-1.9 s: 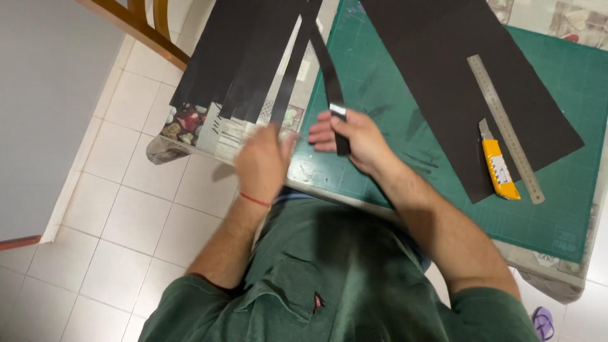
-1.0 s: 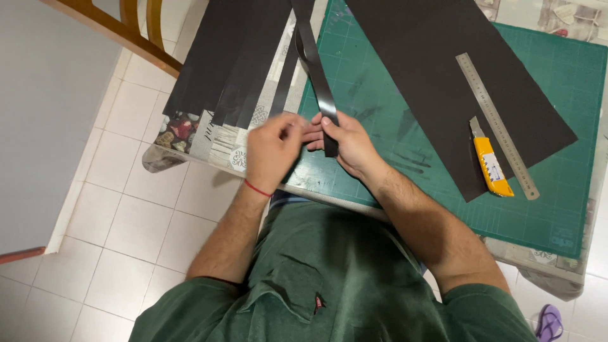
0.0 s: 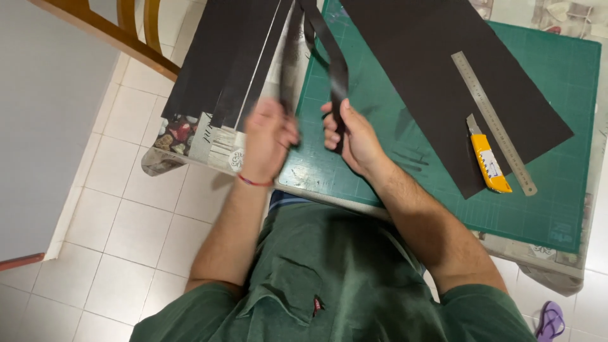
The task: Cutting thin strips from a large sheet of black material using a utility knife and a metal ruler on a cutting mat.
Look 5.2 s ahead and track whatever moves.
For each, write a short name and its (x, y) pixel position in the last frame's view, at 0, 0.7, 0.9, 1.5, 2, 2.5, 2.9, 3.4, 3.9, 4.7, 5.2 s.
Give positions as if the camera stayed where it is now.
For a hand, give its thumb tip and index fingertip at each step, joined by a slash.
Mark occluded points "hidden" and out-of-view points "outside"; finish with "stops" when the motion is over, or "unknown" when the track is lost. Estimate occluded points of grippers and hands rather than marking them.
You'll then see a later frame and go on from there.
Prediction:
bundle of thin black strips: (333, 55) (319, 66) (320, 64) (316, 69) stops
left hand: (281, 106)/(278, 113) (257, 123)/(236, 124) (265, 121)/(256, 117) (319, 132)/(296, 130) (233, 114)/(231, 120) (334, 145)/(331, 143) (238, 102)/(215, 103) (255, 105)/(235, 87) (288, 117)/(299, 113) (218, 102)/(209, 97) (318, 131)/(312, 135)
right hand: (345, 100)/(325, 108) (326, 119)/(316, 118) (327, 116)/(317, 116) (317, 122)/(311, 126) (321, 123)/(307, 123) (318, 123)/(307, 123) (317, 126)/(313, 131) (316, 127)/(312, 130) (312, 129)/(308, 136) (317, 126)/(307, 130) (324, 115)/(314, 127)

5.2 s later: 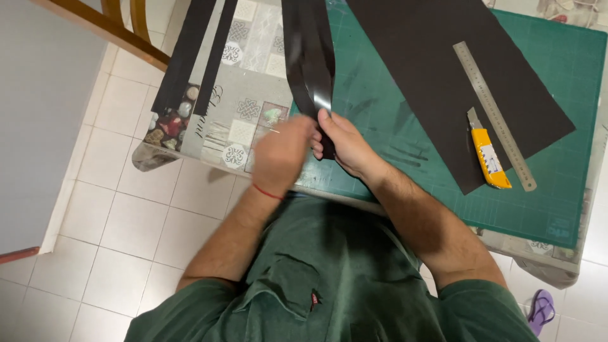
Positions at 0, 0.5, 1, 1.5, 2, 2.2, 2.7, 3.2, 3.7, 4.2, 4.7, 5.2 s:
bundle of thin black strips: (310, 62) (311, 60) (304, 57) (308, 58) (307, 57) (308, 59) (303, 56) (311, 95) (296, 128) (282, 111) (238, 94) (245, 87)
left hand: (314, 128)/(308, 132) (214, 104)/(195, 107) (306, 120)/(304, 115) (187, 87)/(146, 75) (236, 91)/(232, 75) (278, 99)/(280, 95) (289, 100)/(298, 103) (305, 61)/(320, 56) (164, 6)/(179, 14) (110, 85)/(42, 120) (366, 76)/(364, 42) (320, 51)/(328, 3)
right hand: (321, 111)/(310, 123) (316, 119)/(306, 120) (322, 110)/(308, 124) (314, 115)/(308, 123) (311, 116)/(308, 123) (312, 114)/(309, 122) (308, 125)/(307, 134) (334, 175)/(331, 194) (405, 209)/(393, 222) (424, 96)/(432, 94) (406, 21)/(409, 46) (427, 138)/(433, 122)

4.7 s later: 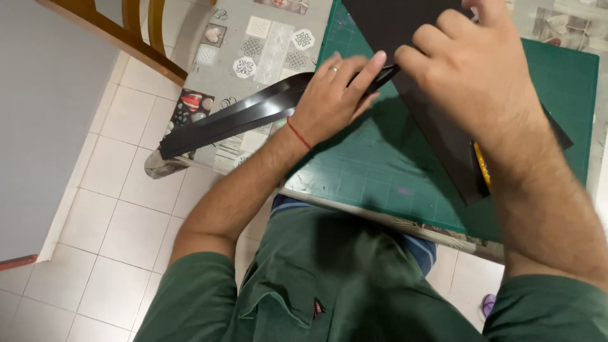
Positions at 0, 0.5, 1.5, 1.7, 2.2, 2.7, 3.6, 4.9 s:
bundle of thin black strips: (280, 100) (273, 95) (250, 80) (244, 63) (263, 69) stops
large black sheet: (427, 57) (427, 57) (427, 57) (427, 57) (427, 57) (454, 53) (393, 91) (381, 83)
metal ruler: (496, 130) (496, 130) (496, 130) (496, 130) (496, 130) (487, 130) (442, 155) (426, 182)
yellow utility knife: (483, 166) (483, 166) (483, 166) (494, 164) (478, 170) (519, 178) (503, 203) (477, 217)
left hand: (379, 89)/(380, 58) (333, 65)/(343, 21) (290, 39)/(270, 28) (274, 16)/(250, 10) (342, 11)/outside (431, 141)/(406, 79) (403, 169)/(357, 118) (378, 155)/(381, 144)
right hand: (420, 39)/(423, 62) (437, 149)/(442, 133) (435, 185)/(443, 171) (460, 180)/(468, 172) (473, 178)/(488, 169) (502, 179)/(523, 179) (487, 203)/(498, 210) (460, 214)/(475, 207)

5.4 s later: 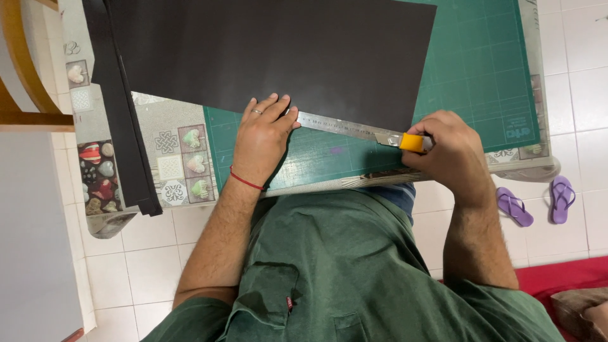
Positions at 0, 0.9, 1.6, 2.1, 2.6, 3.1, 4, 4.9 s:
metal ruler: (355, 130) (346, 129) (334, 124) (316, 119) (347, 128) (349, 129) (350, 123) (352, 113)
yellow utility knife: (417, 143) (427, 140) (339, 112) (319, 106) (436, 94) (446, 99) stops
left hand: (301, 123)/(299, 111) (331, 149)/(327, 133) (340, 157)/(328, 128) (339, 158)/(326, 130) (337, 159)/(325, 133) (311, 129)/(323, 124) (310, 117)/(318, 123) (320, 102)/(324, 112)
right hand: (401, 150)/(413, 137) (410, 147)/(413, 133) (335, 117)/(321, 101) (314, 111)/(300, 95) (431, 118)/(433, 96) (427, 156)/(427, 139) (433, 149)/(425, 138) (435, 137)/(417, 124)

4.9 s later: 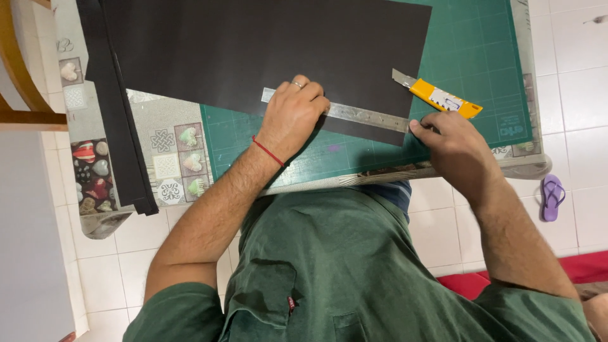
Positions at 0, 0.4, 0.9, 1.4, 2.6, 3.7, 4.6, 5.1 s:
metal ruler: (349, 113) (349, 113) (349, 109) (352, 103) (353, 98) (355, 88) (357, 82) (358, 77)
left hand: (317, 102)/(320, 111) (313, 105)/(317, 115) (324, 105)/(320, 109) (331, 96)/(328, 101) (318, 96)/(324, 96) (323, 80)/(329, 84) (324, 76)/(330, 79) (320, 73)/(325, 81)
right hand: (430, 136)/(412, 124) (441, 134)/(413, 112) (425, 134)/(417, 125) (423, 126)/(415, 113) (431, 111)/(434, 89) (429, 111)/(419, 102) (461, 104)/(428, 76) (459, 103)/(423, 83)

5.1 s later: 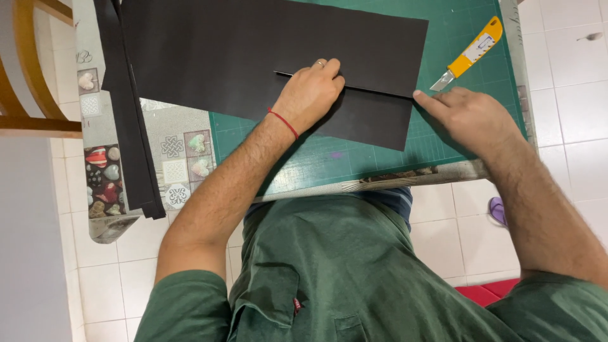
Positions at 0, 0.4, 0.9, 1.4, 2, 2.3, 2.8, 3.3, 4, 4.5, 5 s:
metal ruler: (358, 88) (360, 81) (360, 80) (360, 80) (360, 75) (361, 69) (363, 66) (363, 62) (367, 54) (367, 53) (367, 45)
yellow utility knife: (471, 52) (471, 52) (479, 46) (483, 26) stops
left hand: (322, 85)/(328, 92) (328, 72)/(330, 82) (333, 73)/(333, 83) (332, 77)/(335, 81) (328, 74)/(334, 83) (323, 69)/(333, 71) (326, 63)/(333, 71) (333, 61)/(337, 69) (339, 42)/(342, 50) (338, 50)/(345, 56) (336, 44)/(346, 44)
right hand: (455, 114)/(420, 94) (437, 102)/(422, 89) (447, 90)/(437, 72) (434, 94)/(431, 75) (434, 103)/(427, 84) (437, 91)/(427, 80) (435, 85)/(421, 71) (464, 86)/(423, 64) (437, 71)/(426, 58) (463, 72)/(422, 45) (465, 74)/(421, 47)

